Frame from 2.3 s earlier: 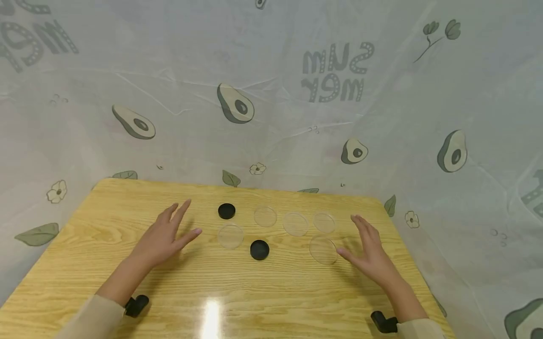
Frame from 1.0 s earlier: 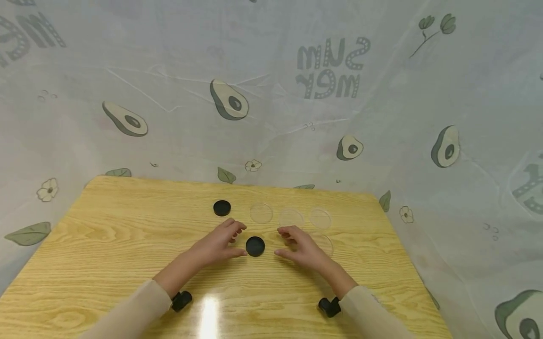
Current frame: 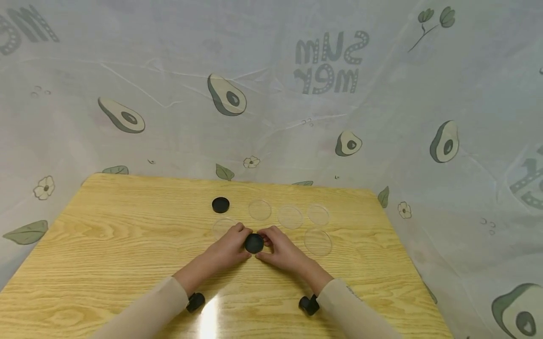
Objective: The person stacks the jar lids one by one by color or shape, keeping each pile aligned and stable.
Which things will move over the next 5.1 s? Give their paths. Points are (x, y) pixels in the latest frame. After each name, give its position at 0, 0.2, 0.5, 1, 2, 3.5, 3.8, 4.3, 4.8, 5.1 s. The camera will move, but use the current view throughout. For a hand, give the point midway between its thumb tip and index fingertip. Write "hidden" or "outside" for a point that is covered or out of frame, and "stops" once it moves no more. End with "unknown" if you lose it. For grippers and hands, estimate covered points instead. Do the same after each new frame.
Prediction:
black jar lid: (254, 243) (254, 243) (253, 243) (253, 243) (220, 248) (195, 263) stops
left hand: (256, 244) (257, 243) (259, 245) (257, 244) (224, 250) (200, 266) stops
right hand: (261, 244) (261, 244) (261, 244) (260, 243) (226, 250) (203, 264) (203, 264) (209, 232) (232, 203) (234, 204)

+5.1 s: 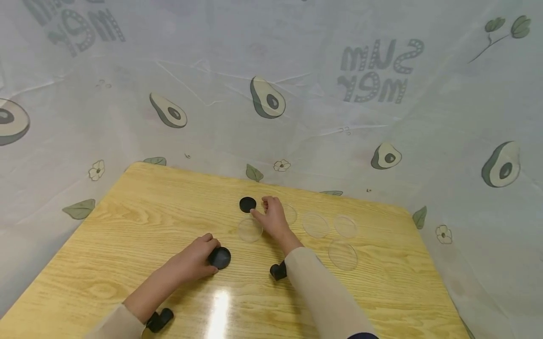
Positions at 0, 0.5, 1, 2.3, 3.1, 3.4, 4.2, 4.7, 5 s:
black jar lid: (248, 204) (248, 204) (247, 204) (249, 203) (239, 236) (232, 247) (220, 255) stops
right hand: (262, 205) (257, 206) (255, 206) (256, 204) (246, 238) (238, 249) (228, 256) stops

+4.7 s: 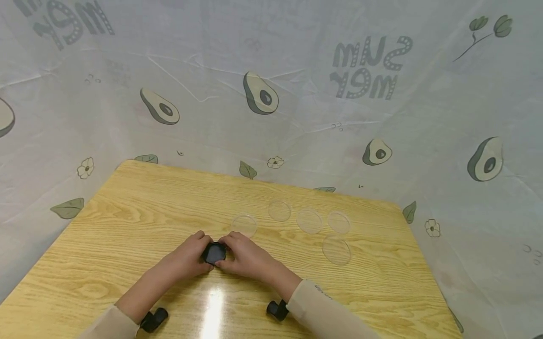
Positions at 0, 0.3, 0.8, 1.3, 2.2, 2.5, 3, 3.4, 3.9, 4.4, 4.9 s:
clear plastic lid: (279, 211) (279, 211) (279, 211) (279, 211) (279, 211) (279, 211) (278, 210) (278, 209) (278, 209) (280, 212) (277, 231)
right hand: (222, 254) (222, 254) (222, 254) (222, 253) (266, 215) (286, 204) (285, 206) (284, 208) (285, 208) (287, 211) (284, 229)

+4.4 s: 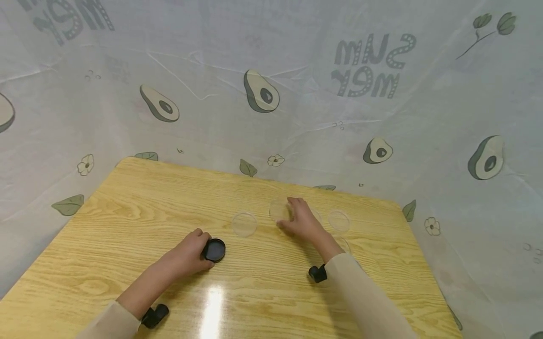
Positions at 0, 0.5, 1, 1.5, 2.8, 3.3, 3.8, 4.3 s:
clear plastic lid: (281, 210) (278, 229) (271, 252) (270, 258) stops
right hand: (288, 209) (284, 227) (278, 249) (276, 255) (276, 257) (273, 242) (260, 224) (252, 220)

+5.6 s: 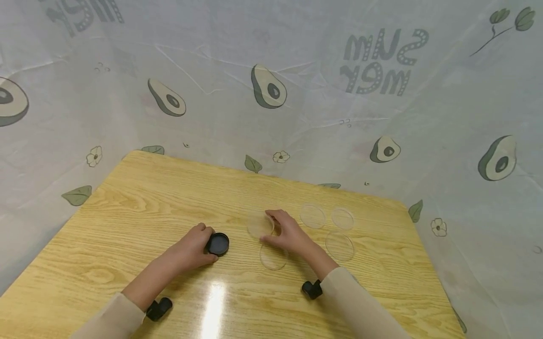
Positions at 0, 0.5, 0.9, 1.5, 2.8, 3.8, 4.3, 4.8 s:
clear plastic lid: (260, 225) (274, 241) (276, 251) stops
right hand: (268, 224) (282, 239) (283, 249) (282, 251) (293, 243) (352, 213) stops

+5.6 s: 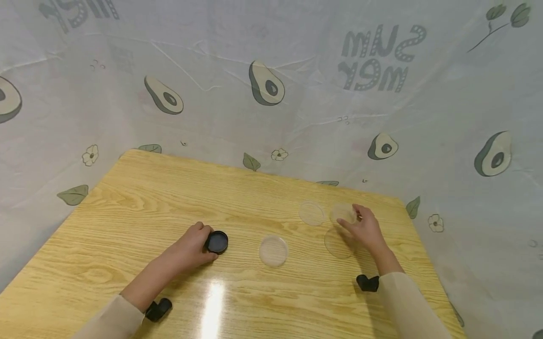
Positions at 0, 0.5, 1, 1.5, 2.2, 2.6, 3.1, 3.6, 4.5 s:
clear plastic lid: (343, 216) (326, 214) (297, 223) (283, 237) (275, 247) stops
right hand: (350, 211) (330, 211) (302, 222) (289, 237) (280, 246) stops

